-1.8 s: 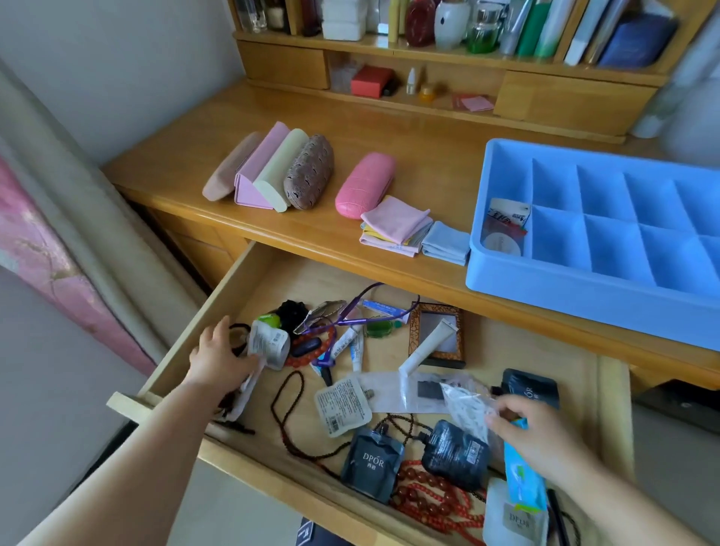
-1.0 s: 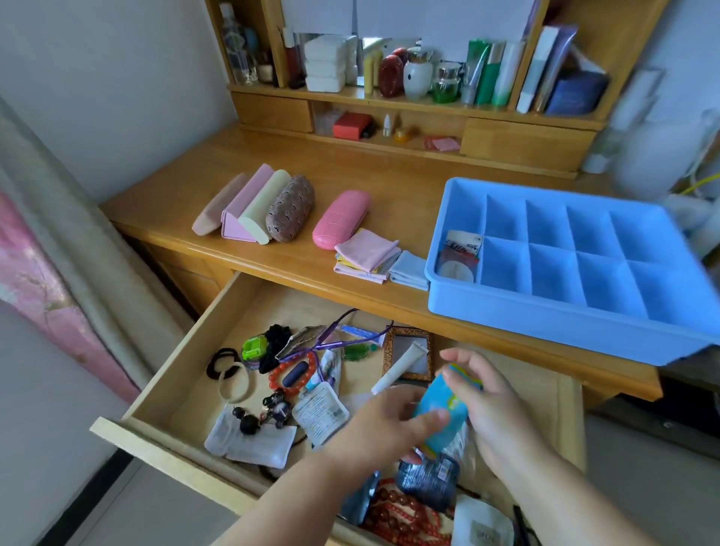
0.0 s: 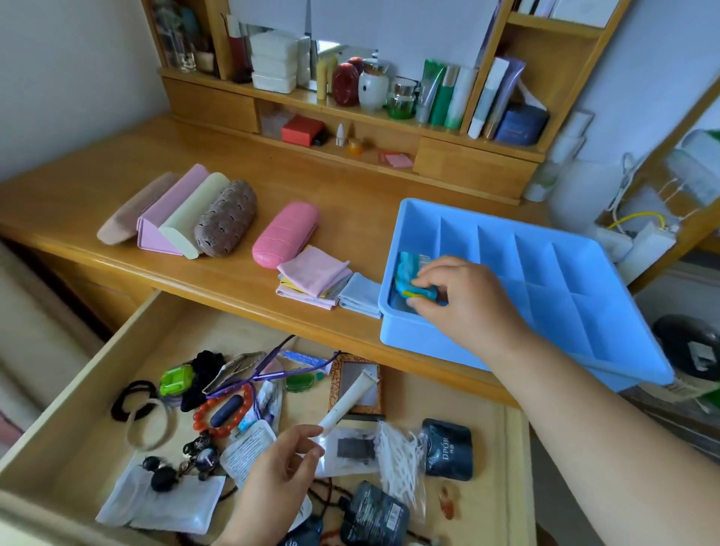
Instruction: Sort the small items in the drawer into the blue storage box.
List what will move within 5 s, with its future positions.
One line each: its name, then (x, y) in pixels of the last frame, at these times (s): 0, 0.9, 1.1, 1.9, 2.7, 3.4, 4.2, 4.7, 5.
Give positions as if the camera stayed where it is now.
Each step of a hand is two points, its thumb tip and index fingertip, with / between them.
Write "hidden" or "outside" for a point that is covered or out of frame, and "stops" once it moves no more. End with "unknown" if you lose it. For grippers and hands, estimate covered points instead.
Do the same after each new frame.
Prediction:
teal packet: (414, 278) (403, 291) (423, 295) stops
dark spouted sachet: (375, 517) (375, 517) (376, 517) (500, 275) (478, 318) (485, 315) (461, 315) (449, 316) (465, 313)
dark spouted sachet: (447, 449) (447, 449) (447, 449) (447, 449) (469, 430) (527, 291) (508, 303) (491, 308) (482, 311)
left hand: (313, 454)/(325, 437) (329, 470)/(342, 456) (371, 512)/(355, 471) (357, 446)/(369, 439) (452, 495)/(459, 458) (457, 341)/(468, 300) (465, 293)/(452, 295) (465, 283)/(453, 270) (355, 382)/(357, 388)
right hand: (411, 297)/(413, 283) (410, 289)/(402, 282) (446, 388)/(434, 375) (506, 274)/(514, 239) (473, 287)/(480, 281) (522, 306)/(516, 277) (511, 321)/(490, 292) (471, 312)/(472, 332) (457, 409)/(448, 409)

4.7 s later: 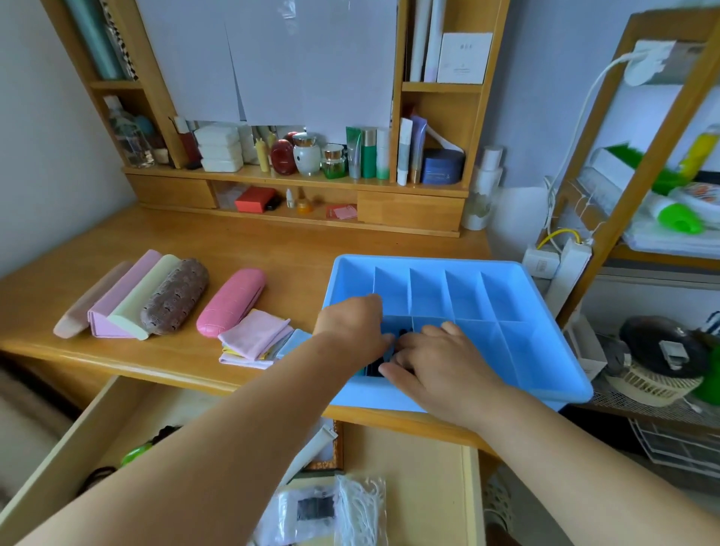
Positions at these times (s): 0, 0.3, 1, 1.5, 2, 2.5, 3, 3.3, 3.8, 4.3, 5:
dark spouted sachet: outside outside outside outside (391, 395) (406, 317) (389, 347) (394, 355) stops
white spouted sachet: outside outside outside outside (256, 494) (352, 374) (345, 355) (414, 328) (450, 356) stops
white spouted sachet: hidden hidden (208, 526) (203, 507) hidden hidden hidden hidden hidden (216, 514) (312, 544)
left hand: (387, 327)/(374, 316) (274, 445)/(273, 451) (179, 537)/(201, 504) outside/(249, 532) (255, 478)/(264, 464) (369, 385)/(370, 334) (371, 350)/(355, 327) (393, 299)/(387, 301) (238, 521)/(245, 509) outside/(213, 475) outside
right hand: (379, 358)/(394, 375) (362, 459)/(361, 460) outside outside (438, 397)/(396, 384) (398, 306)/(397, 277) (378, 316)/(387, 330) (435, 326)/(440, 340) (454, 346)/(464, 351) outside (301, 527)/(291, 537)

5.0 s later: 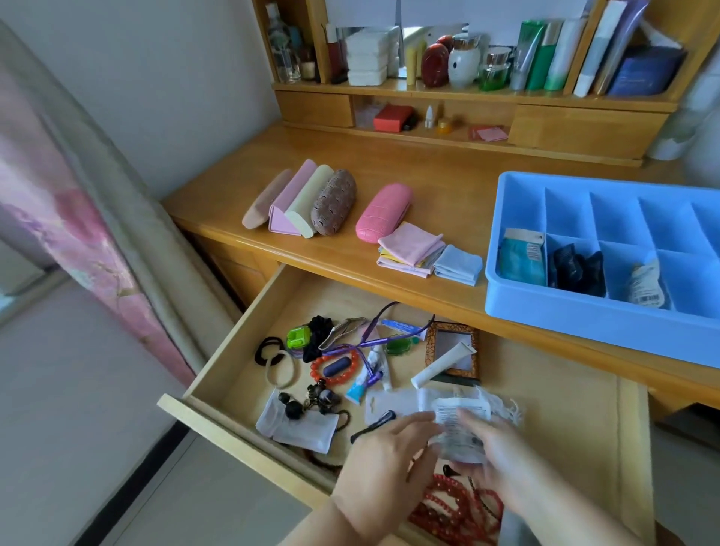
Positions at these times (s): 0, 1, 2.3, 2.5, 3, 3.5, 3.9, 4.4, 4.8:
white spouted sachet: (461, 429) (582, 445) outside outside outside outside (697, 236) (616, 282) (616, 287)
white spouted sachet: (527, 535) (527, 535) (588, 255) (629, 255) (613, 283) stops
flat white plastic pouch: (297, 424) (299, 371) (341, 435) stops
left hand: (436, 442)/(445, 424) (329, 396)/(335, 388) (557, 219)/(560, 242) (593, 213)/(608, 206) (684, 236)/(665, 264) (686, 238)/(709, 222) (659, 270)/(624, 293) (610, 283)/(623, 275) (565, 317)/(588, 301)
right hand: (452, 414)/(442, 419) (575, 427)/(562, 424) outside outside (710, 272)/outside outside (695, 226)/(688, 200) (620, 266)/(623, 273) (643, 282)/(619, 286)

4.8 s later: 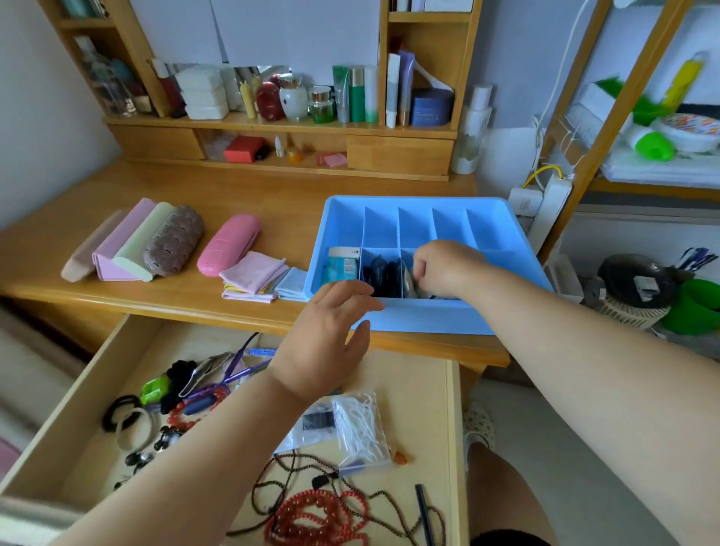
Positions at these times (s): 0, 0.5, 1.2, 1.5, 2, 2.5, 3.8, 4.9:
small jewelry box with window lid: (318, 371) (318, 371) (318, 371) (318, 371) (318, 371) (312, 370) (274, 405) (289, 227)
dark red bead bracelet: hidden (305, 519) (266, 479) (230, 477) (260, 460) hidden (216, 466) hidden
black pen-like stick: (424, 514) hidden hidden hidden (383, 528) hidden hidden hidden
left hand: (361, 320)/(376, 304) (302, 515)/(298, 496) (273, 442)/(274, 459) (234, 440)/(237, 470) (280, 453)/(268, 470) (282, 391)/(271, 405) (260, 430)/(279, 413) unknown
right hand: (431, 278)/(417, 284) (357, 491)/(355, 495) (324, 493)/(330, 495) (344, 515)/(351, 512) (345, 471)/(352, 487) (332, 387)/(335, 365) (264, 436)/(258, 391) (307, 184)/(305, 192)

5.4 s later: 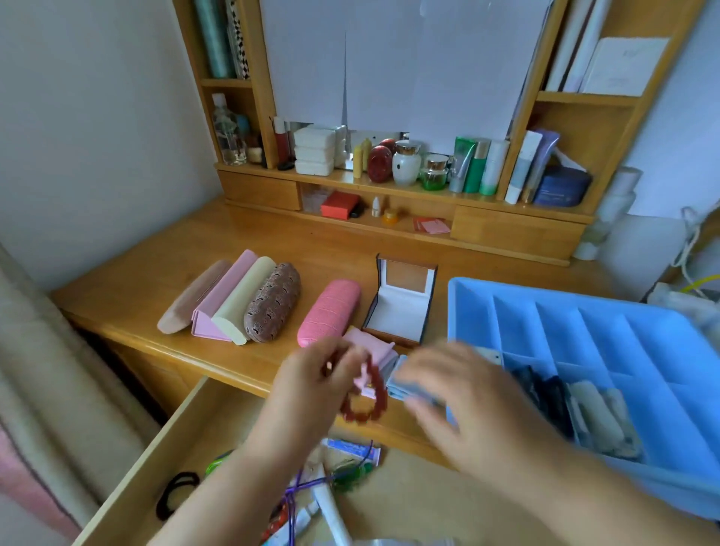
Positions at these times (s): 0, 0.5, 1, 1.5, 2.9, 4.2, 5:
dark red bead bracelet: (360, 390) (383, 348) (397, 322) stops
orange-red bead bracelet: (259, 512) (259, 512) (259, 512) (259, 512) (261, 545) (404, 319) (404, 319)

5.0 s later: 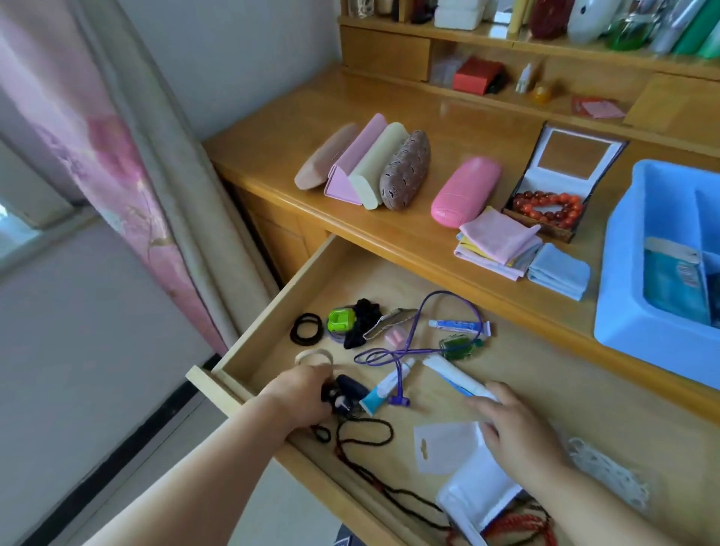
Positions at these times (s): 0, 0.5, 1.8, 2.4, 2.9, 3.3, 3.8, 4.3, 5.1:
small jewelry box with window lid: (560, 184) (560, 184) (560, 184) (560, 184) (560, 184) (560, 184) hidden hidden (614, 258)
dark red bead bracelet: (546, 209) (546, 209) (546, 209) (546, 209) hidden hidden hidden hidden (514, 295)
orange-red bead bracelet: (550, 204) (550, 204) (550, 204) (550, 204) (550, 204) (550, 204) (550, 204) (565, 223) (611, 284)
pale pink bracelet: hidden hidden hidden (559, 316) hidden hidden hidden hidden (596, 278)
clear bag of white floss picks: (608, 473) (608, 473) (657, 524) (592, 513) hidden hidden hidden hidden hidden
flat white plastic pouch: (481, 486) (477, 493) (524, 377) (524, 377) (524, 377) (524, 377) (524, 377) (524, 377) hidden
black bead hair ties: (338, 399) (371, 394) stops
left hand: (329, 403)/(329, 384) (345, 353)/(359, 337) (554, 462)/(543, 449) (556, 292)/(580, 316) unknown
right hand: (485, 422)/(462, 401) (517, 540)/(476, 469) (642, 526)/(634, 505) (525, 411)/(525, 422) unknown

